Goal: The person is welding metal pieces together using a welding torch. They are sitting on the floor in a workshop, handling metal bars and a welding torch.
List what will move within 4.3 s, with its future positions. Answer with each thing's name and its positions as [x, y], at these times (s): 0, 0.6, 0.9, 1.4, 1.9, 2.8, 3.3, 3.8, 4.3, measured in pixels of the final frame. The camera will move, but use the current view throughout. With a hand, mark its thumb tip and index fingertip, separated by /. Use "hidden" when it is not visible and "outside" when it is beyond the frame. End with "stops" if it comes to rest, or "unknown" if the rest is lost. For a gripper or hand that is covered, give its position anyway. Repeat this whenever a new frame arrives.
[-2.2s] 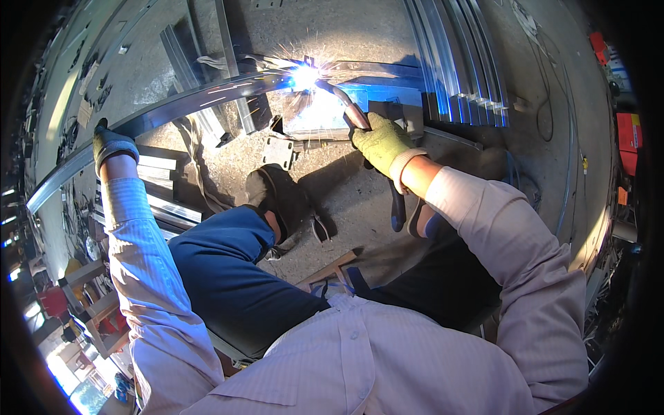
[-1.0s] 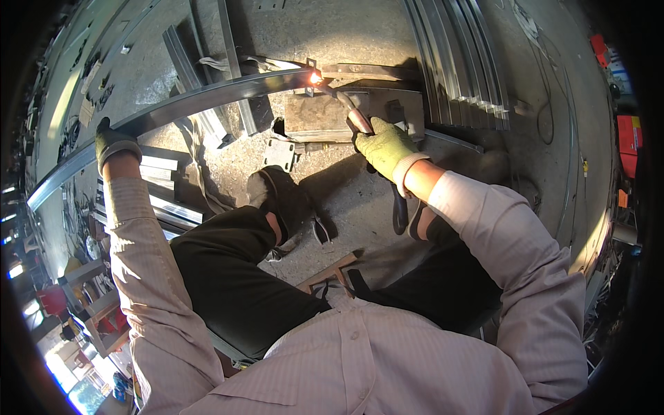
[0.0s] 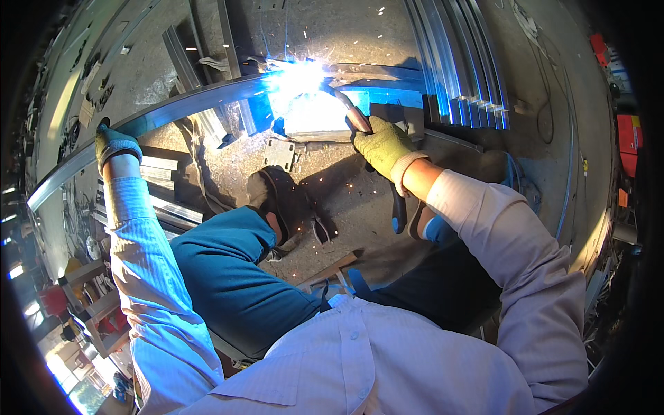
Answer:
long steel tube with end bracket: [174, 108] [174, 107] [175, 107] [175, 107] [175, 107] [174, 78] [177, 71] [189, 109] outside
welding torch: [357, 118] [358, 121] [358, 121] [357, 121] [357, 122] [365, 138] [357, 186] [368, 193] [335, 217]
left hand: [115, 135]/[105, 121] [109, 122]/[113, 112] [118, 132]/[107, 119] [120, 132]/[108, 120] [119, 135]/[107, 120] [108, 66]/[111, 67] [138, 25]/[125, 33] [142, 18]/[129, 16] [208, 28]/outside
right hand: [356, 136]/[364, 133] [355, 137]/[363, 135] [354, 137]/[362, 134] [355, 139]/[364, 136] [354, 138]/[362, 135] [355, 144]/[363, 158] [361, 205]/[363, 193] [369, 210]/[376, 205] [339, 139]/[332, 121]

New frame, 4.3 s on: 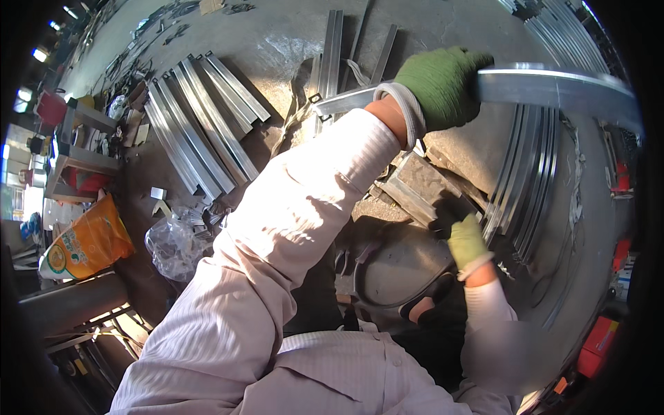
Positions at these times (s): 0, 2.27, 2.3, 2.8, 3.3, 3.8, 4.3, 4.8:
long steel tube with end bracket: [498, 85] [188, 124] stops
long plain steel tube: [329, 57] [329, 57] [329, 57] [329, 57] [329, 57] [329, 57] [354, 77] [352, 78]
left hand: [471, 96]/[485, 66] [225, 153]/[219, 159] [222, 157]/[212, 161] [261, 176]/[255, 168] [275, 165]/[271, 153] [308, 146]/[303, 136] [324, 135]/[317, 124] [319, 128]/[319, 121]
right hand: [446, 214]/[444, 198] [386, 232]/[387, 217] [398, 243]/[399, 229] [448, 231]/[468, 227] [455, 229]/[467, 221] [457, 231]/[466, 226] [461, 236]/[471, 226] [458, 236]/[464, 230]

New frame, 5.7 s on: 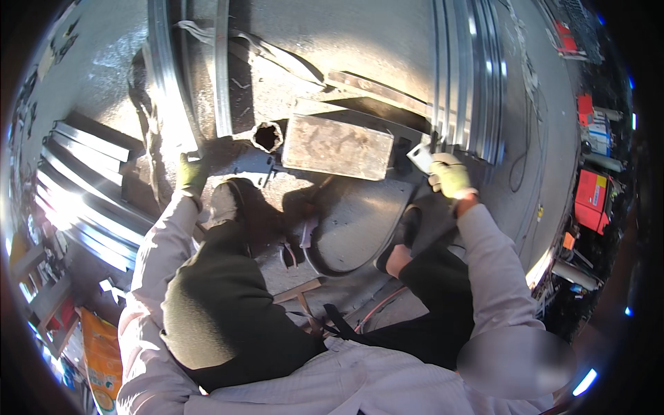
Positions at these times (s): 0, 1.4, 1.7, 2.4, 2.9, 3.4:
long plain steel tube: [170, 81] hidden hidden [606, 73] [379, 58] [284, 77]
small slotted metal bracket: [420, 158] hidden outside [425, 268] [381, 176] [343, 163]
left hand: [208, 154]/[198, 157] [382, 411]/[395, 375] unknown

